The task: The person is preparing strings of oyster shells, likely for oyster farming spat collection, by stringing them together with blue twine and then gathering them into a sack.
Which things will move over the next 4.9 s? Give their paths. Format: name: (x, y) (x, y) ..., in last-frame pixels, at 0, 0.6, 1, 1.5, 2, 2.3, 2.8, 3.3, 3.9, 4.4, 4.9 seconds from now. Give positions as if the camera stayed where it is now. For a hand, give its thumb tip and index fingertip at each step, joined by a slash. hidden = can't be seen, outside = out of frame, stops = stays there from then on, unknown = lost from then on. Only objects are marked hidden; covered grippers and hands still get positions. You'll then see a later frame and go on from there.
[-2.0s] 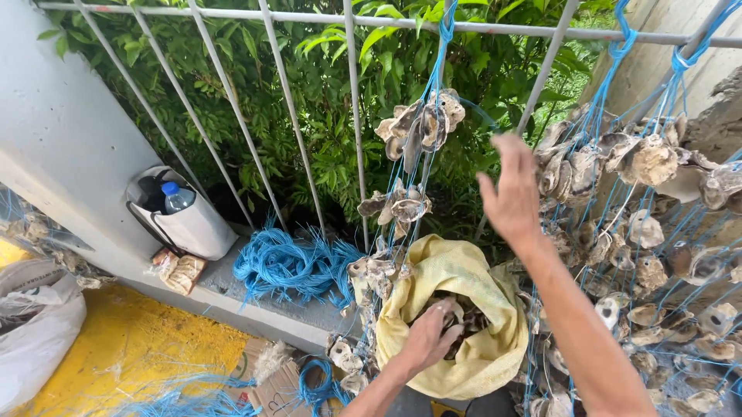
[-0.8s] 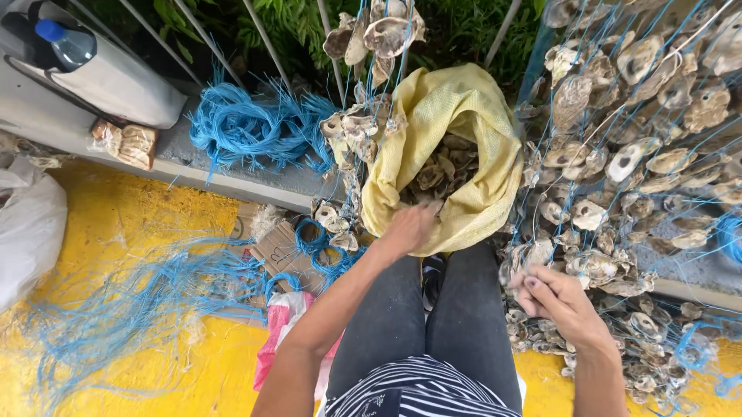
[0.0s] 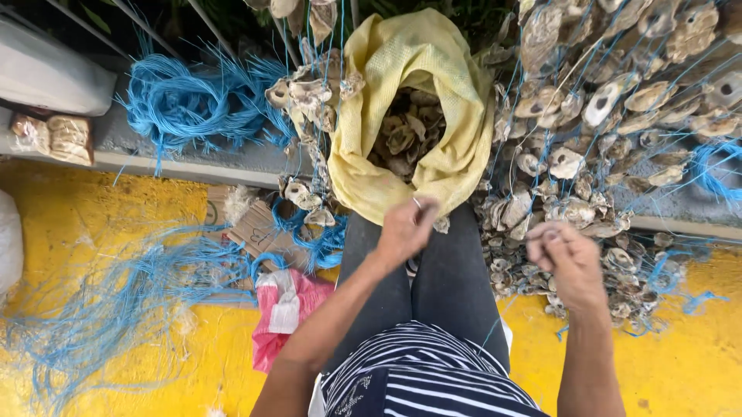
strand of blue twine: (539, 226) (523, 268) (507, 267) (496, 259) (451, 292) (457, 242) (510, 216) (498, 215) (504, 200) (493, 159) (482, 152)
small gray oyster shell: (436, 220) (480, 227) hidden hidden hidden hidden hidden hidden hidden hidden hidden
left hand: (433, 211)/(437, 205) (480, 245)/(483, 226) (425, 170)/(428, 170) (392, 155)/(390, 145) (383, 142)/(383, 136) (378, 149)/(384, 134) (370, 150)/(384, 140) (369, 152)/(387, 146) (392, 154)/(391, 140) (355, 125)/(352, 129) (390, 190)/(387, 185)
right hand: (547, 234)/(530, 237) (541, 275)/(524, 276) (508, 287)/(502, 287) (522, 229)/(508, 225) (454, 273)/(446, 273) (503, 226)/(483, 222) (521, 215)/(499, 192) (495, 210)/(478, 192) (503, 197)/(487, 186) (476, 121)/(471, 128) (466, 116)/(456, 107)

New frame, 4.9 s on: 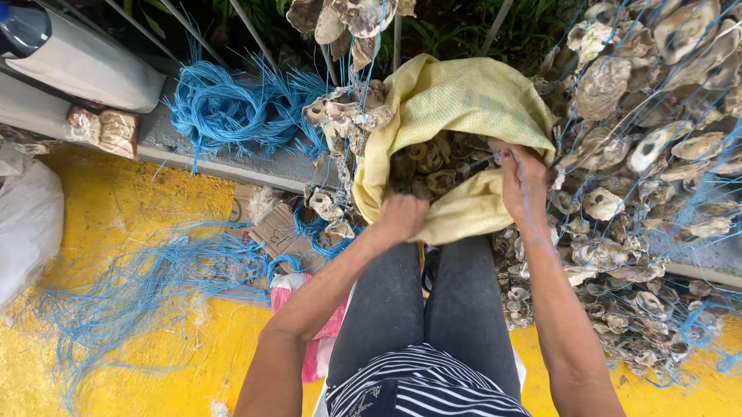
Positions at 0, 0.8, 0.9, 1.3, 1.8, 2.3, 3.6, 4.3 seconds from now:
yellow woven sack: (452, 151) (460, 162) (472, 161) (461, 163) (459, 161) (452, 163) (440, 162) (440, 162)
strand of blue twine: (523, 191) (524, 177) (559, 182) (547, 190) (533, 185) (503, 182) (538, 231) (551, 297)
left hand: (420, 215)/(417, 210) (436, 173)/(435, 168) (439, 145)/(437, 146) (472, 161)/(492, 142) (412, 159)/(417, 157) (423, 192)/(423, 195) (441, 185)/(437, 171) (449, 196)/(447, 180)
right hand: (508, 152)/(499, 141) (504, 153)/(493, 150) (530, 158)/(527, 142) (519, 146)/(518, 140) (515, 152)/(504, 151) (512, 170)/(494, 172) (566, 238)/(544, 226) (498, 260)/(482, 243)

